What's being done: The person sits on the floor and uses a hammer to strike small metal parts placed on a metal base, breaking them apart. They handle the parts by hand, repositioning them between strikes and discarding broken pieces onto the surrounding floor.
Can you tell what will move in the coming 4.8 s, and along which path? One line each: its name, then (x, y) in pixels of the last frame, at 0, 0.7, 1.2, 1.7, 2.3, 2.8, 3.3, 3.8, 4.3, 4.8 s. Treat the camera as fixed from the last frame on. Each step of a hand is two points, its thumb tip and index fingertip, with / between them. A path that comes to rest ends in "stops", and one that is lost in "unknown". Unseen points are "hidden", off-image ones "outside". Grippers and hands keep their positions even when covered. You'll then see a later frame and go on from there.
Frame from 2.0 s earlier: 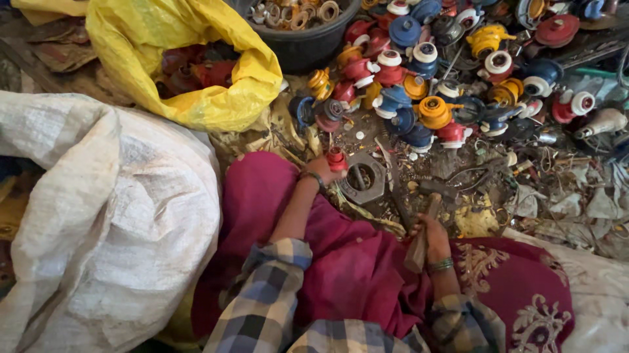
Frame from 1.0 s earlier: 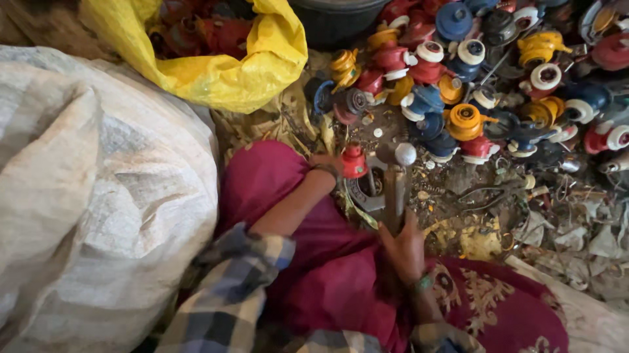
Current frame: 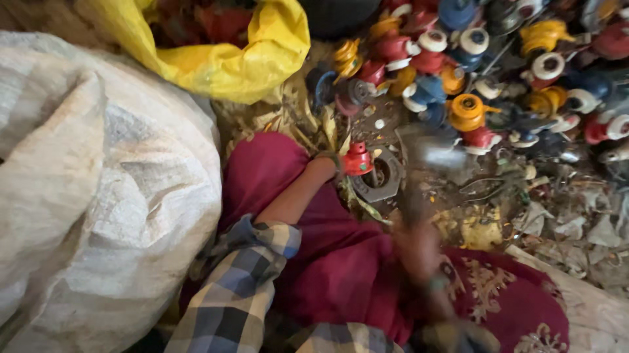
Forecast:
wooden-handled hammer: (417, 196) (398, 207) (385, 209) (395, 207) (441, 209) (395, 204) (406, 196) (388, 200) (401, 197) (457, 202)
red metal regulator housing: (357, 160) (351, 177) (358, 177) (354, 175) (354, 174) (351, 170) (356, 171) (348, 171) (342, 167) (342, 166)
left hand: (339, 176)/(333, 168) (339, 173)/(332, 166) (357, 189)/(348, 168) (351, 183)/(348, 167) (350, 182)/(346, 165) (346, 174)/(339, 166) (351, 183)/(350, 160) (344, 179)/(336, 164) (324, 172)/(321, 173) (325, 173)/(322, 174)
right hand: (390, 213)/(408, 203) (386, 227)/(394, 221) (375, 231)/(392, 219) (382, 231)/(393, 225) (413, 234)/(426, 228) (386, 229)/(403, 222) (392, 216)/(408, 208) (379, 216)/(386, 213) (390, 218)/(402, 207) (434, 229)/(442, 216)

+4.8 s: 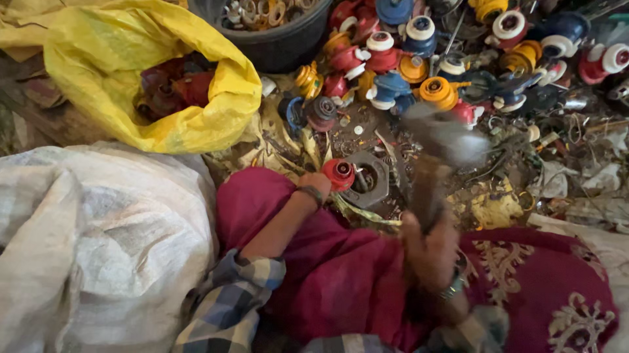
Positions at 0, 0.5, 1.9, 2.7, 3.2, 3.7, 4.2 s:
wooden-handled hammer: (429, 186) (405, 188) (432, 178) (390, 202) (442, 214) (453, 213) (453, 213)
red metal regulator housing: (338, 175) (334, 172) (334, 172) (328, 161) (359, 127) (409, 197) (398, 199)
left hand: (323, 185)/(322, 187) (323, 183)/(319, 184) (321, 184)/(320, 186) (317, 177)/(316, 179) (336, 147)/(346, 148) (377, 208)/(385, 200) (375, 215)/(383, 208)
right hand: (411, 219)/(424, 204) (396, 210)/(413, 202) (417, 212)/(440, 196) (388, 225)/(394, 220) (442, 209)/(440, 212) (413, 214)/(431, 179) (415, 210)/(426, 192)

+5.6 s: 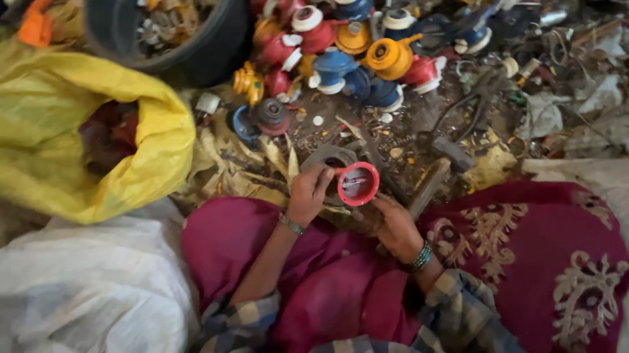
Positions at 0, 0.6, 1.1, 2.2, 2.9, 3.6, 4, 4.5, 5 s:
red metal regulator housing: (358, 183) (311, 163) (76, 116) (92, 120) (92, 120) hidden hidden hidden hidden
handful of small rings and springs: hidden hidden hidden (272, 129) (268, 130) (289, 130) hidden hidden hidden
left hand: (334, 171)/(333, 172) (264, 159)/(274, 146) (73, 142)/(76, 124) (280, 122)/(273, 113) (276, 123)/(268, 115) (297, 123)/(293, 116) (325, 124)/(341, 127) (321, 121)/(334, 123) (323, 124)/(329, 126)
right hand: (376, 197)/(366, 190) (378, 206)/(370, 192) (385, 191)/(373, 185) (380, 205)/(382, 200) (420, 156)/(417, 135) (413, 148)/(412, 138) (364, 131)/(360, 122) (364, 128)/(365, 113) (384, 160)/(376, 151)

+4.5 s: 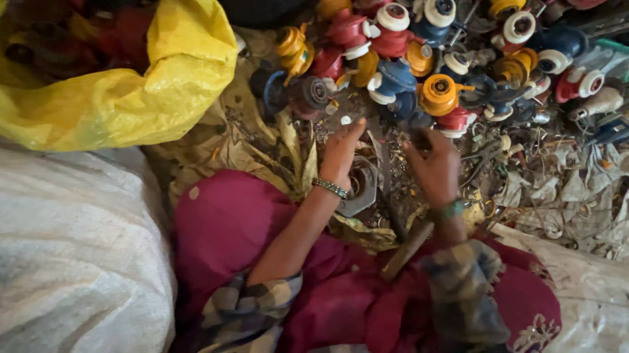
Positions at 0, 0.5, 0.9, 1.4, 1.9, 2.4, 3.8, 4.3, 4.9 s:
handful of small rings and springs: hidden hidden hidden (361, 148) (367, 147) (364, 148) (359, 141) (361, 142) (337, 126)
left hand: (360, 122)/(363, 127) (364, 127)/(367, 131) (365, 129)/(366, 133) (365, 126)/(367, 131) (365, 126)/(370, 129) (361, 125)/(366, 129) (361, 117)/(365, 123) (361, 119)/(364, 123) (329, 108)/(329, 106)
right hand: (406, 151)/(412, 135) (382, 179)/(377, 167) (387, 175)/(380, 160) (397, 163)/(405, 160) (426, 134)/(425, 129) (414, 152)/(424, 153) (511, 217)/(528, 221) (508, 205)/(523, 211) (560, 195)/(548, 193)

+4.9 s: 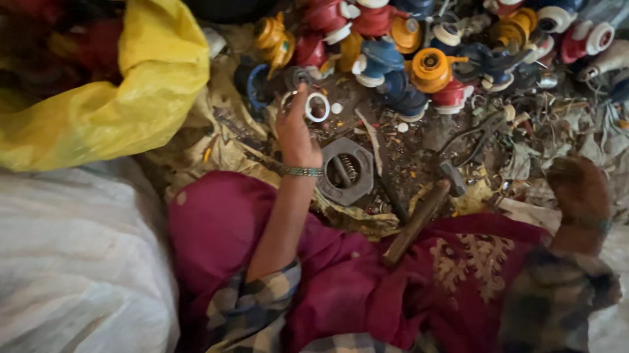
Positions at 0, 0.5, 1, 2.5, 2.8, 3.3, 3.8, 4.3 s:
handful of small rings and springs: (313, 107) (314, 115) (324, 124) (363, 168) (363, 154) (345, 52) hidden hidden
left hand: (301, 89)/(302, 88) (281, 92)/(292, 81) (300, 103)/(312, 102) (359, 149)/(364, 135) (369, 148)/(352, 127) (260, 108)/(267, 89) (247, 99)/(245, 79) (184, 101)/(193, 82)
right hand: (565, 155)/(551, 154) (360, 156)/(370, 153) (349, 173)/(357, 170) (354, 172)/(359, 145) (373, 162)/(360, 140) (322, 40)/(334, 11) (346, 34)/(335, 8) (404, 152)/(405, 144)

